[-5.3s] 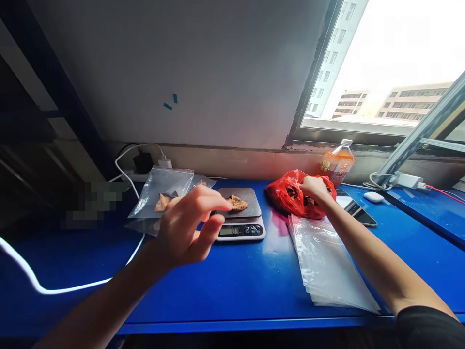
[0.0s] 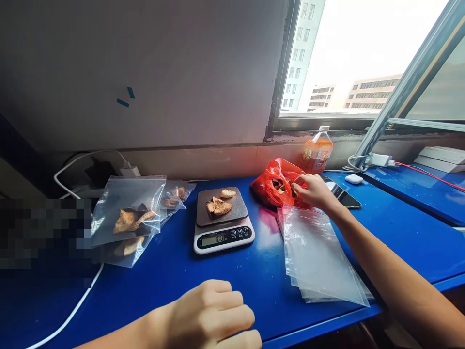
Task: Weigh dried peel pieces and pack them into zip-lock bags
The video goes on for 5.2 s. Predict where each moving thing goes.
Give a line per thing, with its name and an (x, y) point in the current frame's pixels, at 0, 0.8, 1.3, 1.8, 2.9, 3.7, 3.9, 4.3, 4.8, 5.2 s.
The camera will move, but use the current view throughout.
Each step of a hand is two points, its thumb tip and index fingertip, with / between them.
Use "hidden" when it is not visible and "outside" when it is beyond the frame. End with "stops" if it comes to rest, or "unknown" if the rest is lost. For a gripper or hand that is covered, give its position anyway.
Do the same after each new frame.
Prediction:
large brown dried peel piece: (219, 207) (219, 207) (219, 207) (219, 207) (219, 207) (219, 207) (219, 207) (219, 207) (215, 204) (218, 193)
clear zip-lock bag: (317, 252) (312, 250) (304, 251) (234, 270) (171, 319) (202, 308) (219, 311) (193, 317) (210, 310) (203, 302)
right hand: (294, 185)/(295, 190) (297, 212)/(295, 209) (293, 208)/(291, 211) (245, 230)/(238, 220) (230, 251)/(228, 255) (233, 274)/(229, 281) (223, 276)/(225, 273) (216, 290)/(227, 282) (224, 209)/(219, 203) (225, 196)/(225, 197)

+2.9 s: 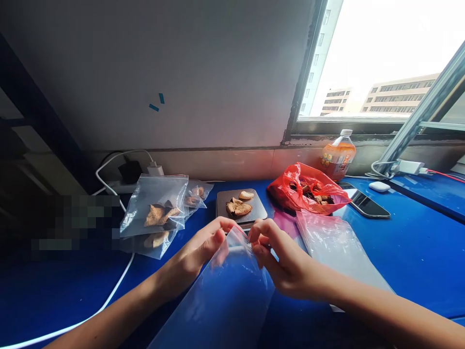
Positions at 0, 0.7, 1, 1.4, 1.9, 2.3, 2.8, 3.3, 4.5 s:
large brown dried peel piece: (238, 207) (238, 207) (238, 207) (238, 207) (234, 203) (238, 193) (239, 242) (224, 277) (233, 294)
small pale oval dried peel piece: (246, 195) (246, 195) (246, 195) (246, 195) (246, 195) (246, 195) (246, 195) (245, 195) (244, 278)
clear zip-lock bag: (222, 301) (241, 297) (253, 304) (231, 305) (255, 296) (242, 290) (210, 306) (209, 298) (218, 299)
left hand: (227, 229)/(240, 242) (230, 291)/(237, 286) (228, 290)/(215, 290) (224, 267)/(202, 275) (222, 248)/(207, 258) (219, 233)/(227, 234) (219, 230)/(226, 237) (216, 224)/(221, 234) (225, 227)/(219, 215)
right hand: (256, 248)/(256, 251) (260, 271)/(259, 276) (249, 272)/(252, 269) (244, 284)/(254, 279) (243, 208)/(238, 202) (245, 195)/(244, 197) (239, 223)/(235, 228) (243, 198)/(239, 198) (252, 246)/(238, 228)

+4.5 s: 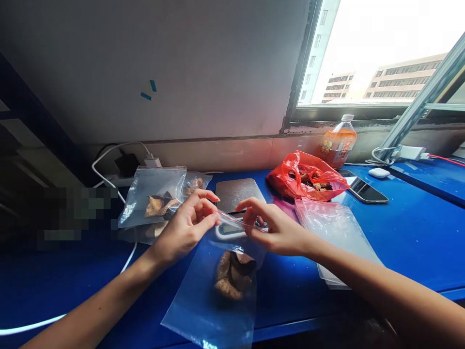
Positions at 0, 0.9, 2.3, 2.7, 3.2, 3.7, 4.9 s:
large brown dried peel piece: (232, 278) (233, 291) (160, 190) (161, 191) stops
small pale oval dried peel piece: (243, 263) (242, 271) (167, 180) (168, 181) (171, 184) stops
clear zip-lock bag: (217, 282) (214, 291) (156, 183) (158, 190) stops
tan oblong dried peel piece: hidden hidden hidden hidden (304, 170) (252, 190) (249, 200)
left hand: (223, 216)/(217, 205) (220, 212)/(199, 220) (144, 140)/(141, 145) (185, 183)/(185, 179) (206, 211)/(222, 209) (205, 215)/(223, 210) (209, 216)/(216, 213)
right hand: (250, 234)/(236, 217) (238, 230)/(234, 207) (312, 159)/(307, 162) (308, 179)/(299, 177) (306, 167)/(307, 171) (256, 191)/(252, 191) (299, 184)/(298, 187)

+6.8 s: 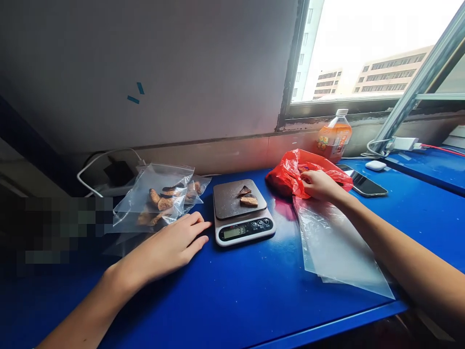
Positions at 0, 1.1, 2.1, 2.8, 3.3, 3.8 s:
dark curled dried peel piece: hidden (291, 167) (237, 185) (234, 194) stops
dark narrow dried peel piece: hidden hidden hidden hidden (308, 179) (315, 171)
left hand: (205, 235)/(213, 228) (205, 238)/(213, 231) (206, 244)/(214, 235) (209, 253)/(214, 241) (208, 250)/(215, 239) (207, 248)/(216, 239)
right hand: (301, 183)/(303, 190) (300, 168)/(297, 170) (237, 189)/(234, 187) (300, 182)/(299, 186) (308, 182)/(301, 183) (321, 163)/(316, 154)

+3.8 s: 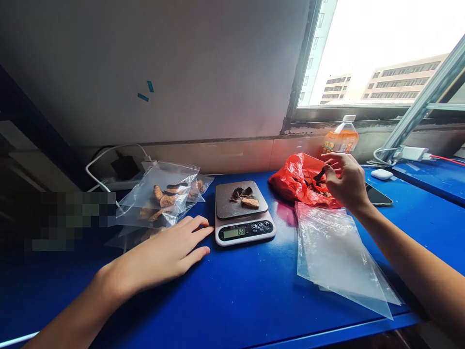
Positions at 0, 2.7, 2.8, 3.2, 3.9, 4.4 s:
dark narrow dried peel piece: (320, 175) (234, 186) stops
small tan dried peel sliver: hidden (284, 190) (283, 190) (270, 179) hidden hidden
right hand: (326, 168)/(321, 159) (293, 186)/(283, 185) (292, 187)/(283, 185) (280, 179)/(273, 178) (260, 174)/(247, 172) (299, 187)/(299, 190)

